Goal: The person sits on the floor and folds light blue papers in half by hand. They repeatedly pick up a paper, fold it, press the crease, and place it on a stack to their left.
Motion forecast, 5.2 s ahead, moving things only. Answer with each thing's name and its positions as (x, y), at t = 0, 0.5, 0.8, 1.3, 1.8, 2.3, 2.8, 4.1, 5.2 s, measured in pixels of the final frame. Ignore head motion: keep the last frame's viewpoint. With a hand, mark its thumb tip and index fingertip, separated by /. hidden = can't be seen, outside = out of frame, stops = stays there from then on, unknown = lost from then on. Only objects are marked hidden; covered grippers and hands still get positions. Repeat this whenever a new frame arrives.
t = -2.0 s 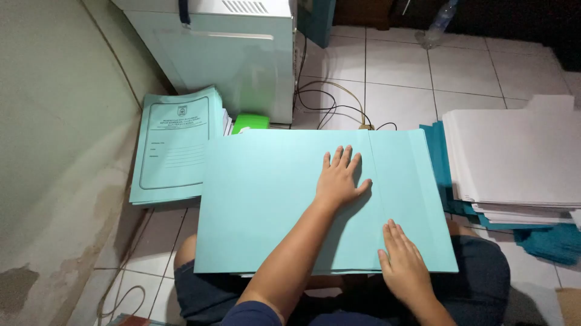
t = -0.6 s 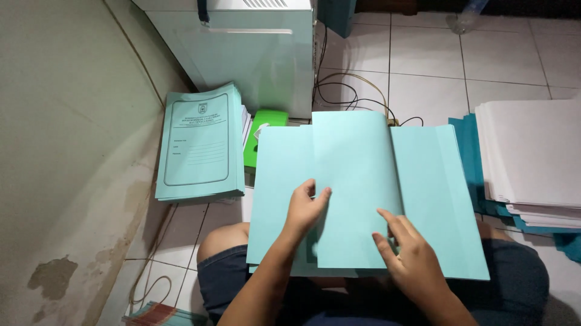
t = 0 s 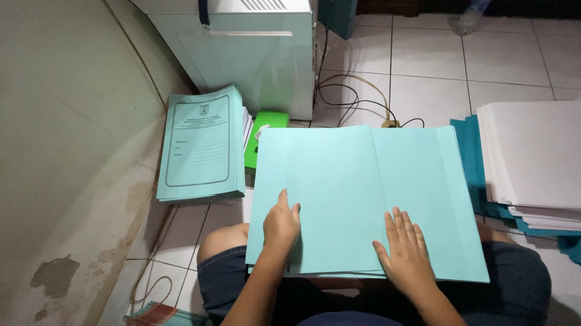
light blue printed paper folder: (334, 199) (329, 197) (331, 197) (335, 198) (335, 202) (333, 199) (337, 199) (330, 200) (309, 206)
left hand: (296, 205)/(282, 191) (382, 192)/(377, 165) (373, 172)/(373, 152) (356, 169)/(351, 146) (301, 168)/(288, 152) (305, 193)/(287, 173) (308, 154)/(287, 138) (324, 211)/(306, 190) (348, 299)/(350, 230)
right hand: (375, 244)/(387, 213) (379, 246)/(385, 215) (381, 239)/(381, 208) (363, 172)/(368, 150) (363, 208)/(373, 183) (368, 211)/(374, 183) (368, 209)/(377, 181) (362, 203)/(376, 181) (377, 228)/(366, 228)

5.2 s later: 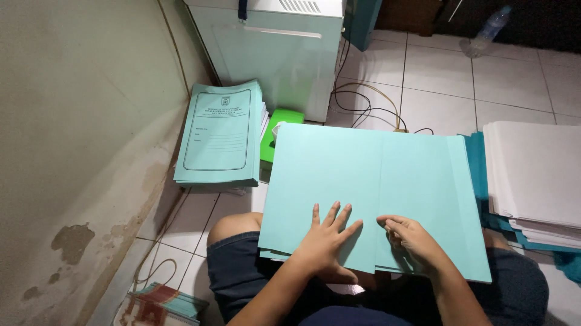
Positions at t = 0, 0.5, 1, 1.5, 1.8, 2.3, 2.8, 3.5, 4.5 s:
light blue printed paper folder: (325, 195) (329, 188) (354, 135) (239, 104) (225, 126) (221, 127) (220, 125) (224, 133) (224, 133)
light blue printed paper folder: (427, 195) (427, 195) (427, 195) (427, 195) (427, 195) (427, 195) (427, 195) (427, 195) (375, 200)
left hand: (356, 285)/(362, 220) (341, 236)/(358, 223) (260, 209)/(263, 194) (203, 156)/(208, 163) (194, 166)/(180, 170) (196, 167)/(173, 173) (185, 169)/(171, 166) (192, 159)/(173, 151) (325, 215)/(305, 199)
right hand: (387, 221)/(375, 222) (391, 217)/(388, 218) (341, 233)/(340, 227) (270, 148)/(272, 143) (256, 151)/(262, 147) (256, 152)/(261, 147) (235, 162)/(258, 143) (251, 172)/(273, 145) (461, 242)/(488, 225)

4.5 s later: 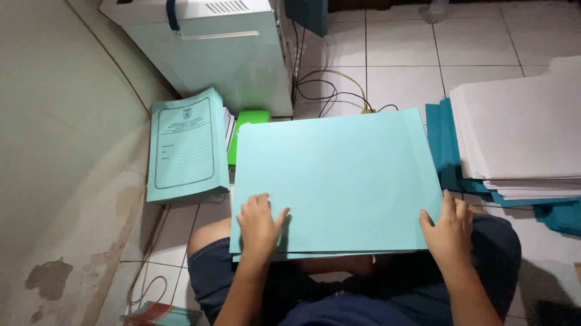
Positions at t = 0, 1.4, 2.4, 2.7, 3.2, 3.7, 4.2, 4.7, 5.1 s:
light blue printed paper folder: (334, 186) (323, 185) (322, 183) (310, 184) (291, 187) (286, 187) stops
left hand: (286, 209)/(266, 197) (225, 214)/(224, 208) (224, 210)/(218, 207) (212, 216)/(210, 217) (362, 188)/(365, 166) (365, 171)/(363, 151) (354, 169)/(355, 149) (352, 167)/(351, 147) (351, 166)/(350, 147)
right hand: (424, 213)/(448, 191) (412, 208)/(438, 191) (423, 202)/(429, 199) (400, 202)/(401, 189) (384, 205)/(390, 189) (378, 235)/(371, 210) (358, 192)/(358, 169) (362, 203)/(361, 178) (355, 152)/(357, 133)

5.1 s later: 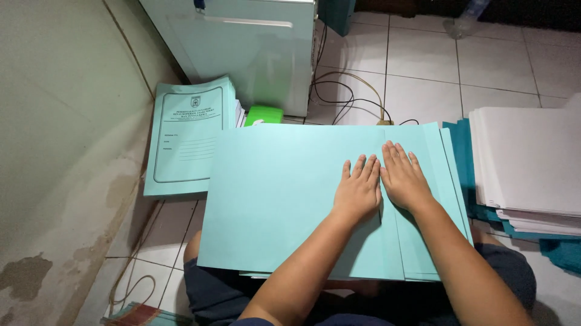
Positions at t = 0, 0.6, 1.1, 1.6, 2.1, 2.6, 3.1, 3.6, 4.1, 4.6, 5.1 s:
light blue printed paper folder: (300, 199) (300, 199) (300, 199) (300, 198) (301, 197) (300, 197) (302, 200) (338, 203) (324, 201) (316, 203) (319, 200)
left hand: (378, 185)/(378, 163) (378, 185)/(375, 162) (376, 185)/(375, 161) (376, 182)/(374, 161) (375, 180)/(373, 159) (375, 179)/(373, 158) (378, 176)/(371, 160) (382, 190)/(388, 195) (287, 188)/(277, 179) (270, 196)/(251, 169) (357, 165)/(359, 147)
right hand: (381, 168)/(384, 148) (381, 180)/(381, 157) (382, 190)/(382, 165) (386, 222)/(385, 196) (380, 173)/(380, 151) (392, 259)/(393, 239) (389, 233)/(384, 217) (440, 233)/(431, 201) (378, 248)/(374, 224) (362, 251)/(366, 222) (367, 254)/(369, 224)

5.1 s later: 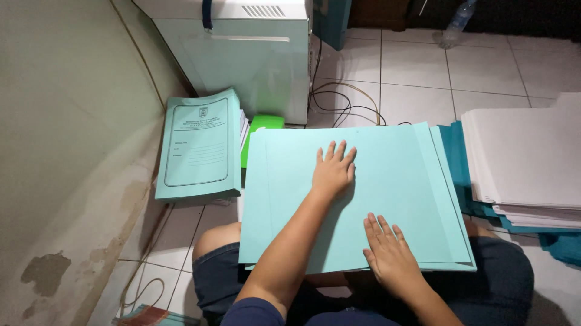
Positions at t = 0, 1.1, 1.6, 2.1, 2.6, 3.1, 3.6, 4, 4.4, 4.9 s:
light blue printed paper folder: (318, 199) (321, 202) (321, 202) (324, 206) (319, 203) (316, 203) (305, 152) (234, 108) (203, 141) (199, 142)
left hand: (352, 165)/(354, 149) (308, 153)/(297, 140) (300, 241)/(283, 217) (295, 148)/(269, 141) (365, 272)/(346, 224) (334, 253)/(334, 255) (250, 236)/(247, 217) (179, 172)/(179, 175) (169, 185)/(172, 191) (171, 185)/(167, 191)
right hand: (365, 250)/(365, 220) (355, 188)/(354, 169) (357, 190)/(354, 167) (355, 194)/(353, 174) (359, 188)/(356, 169) (375, 181)/(361, 178) (333, 207)/(329, 199) (262, 157)/(264, 148) (237, 155)/(245, 145) (231, 154)/(238, 140)

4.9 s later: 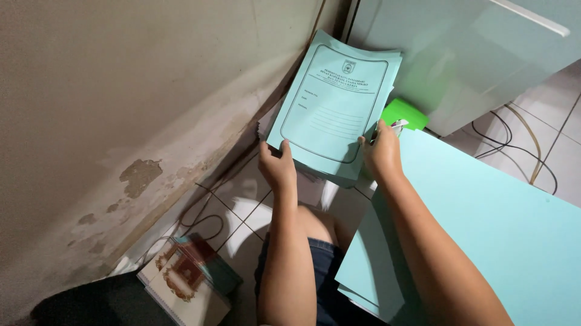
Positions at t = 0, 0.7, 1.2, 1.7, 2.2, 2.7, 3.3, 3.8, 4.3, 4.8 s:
light blue printed paper folder: (481, 231) (481, 231) (481, 231) (495, 279) (467, 269) (442, 249) (434, 243) (422, 240) (422, 242) (417, 241)
left hand: (283, 143)/(275, 145) (288, 142)/(262, 136) (386, 198)/(379, 182) (398, 225)/(380, 192) (352, 203)/(335, 175) (566, 300)/(580, 284) (547, 279)/(552, 247) (540, 271)/(548, 247) (545, 269)/(549, 244) (551, 280)/(550, 242)
right hand: (361, 139)/(377, 126) (336, 168)/(362, 146) outside outside outside outside outside (540, 269)/(550, 243) (533, 323)/(544, 292) (545, 230)/(555, 207)

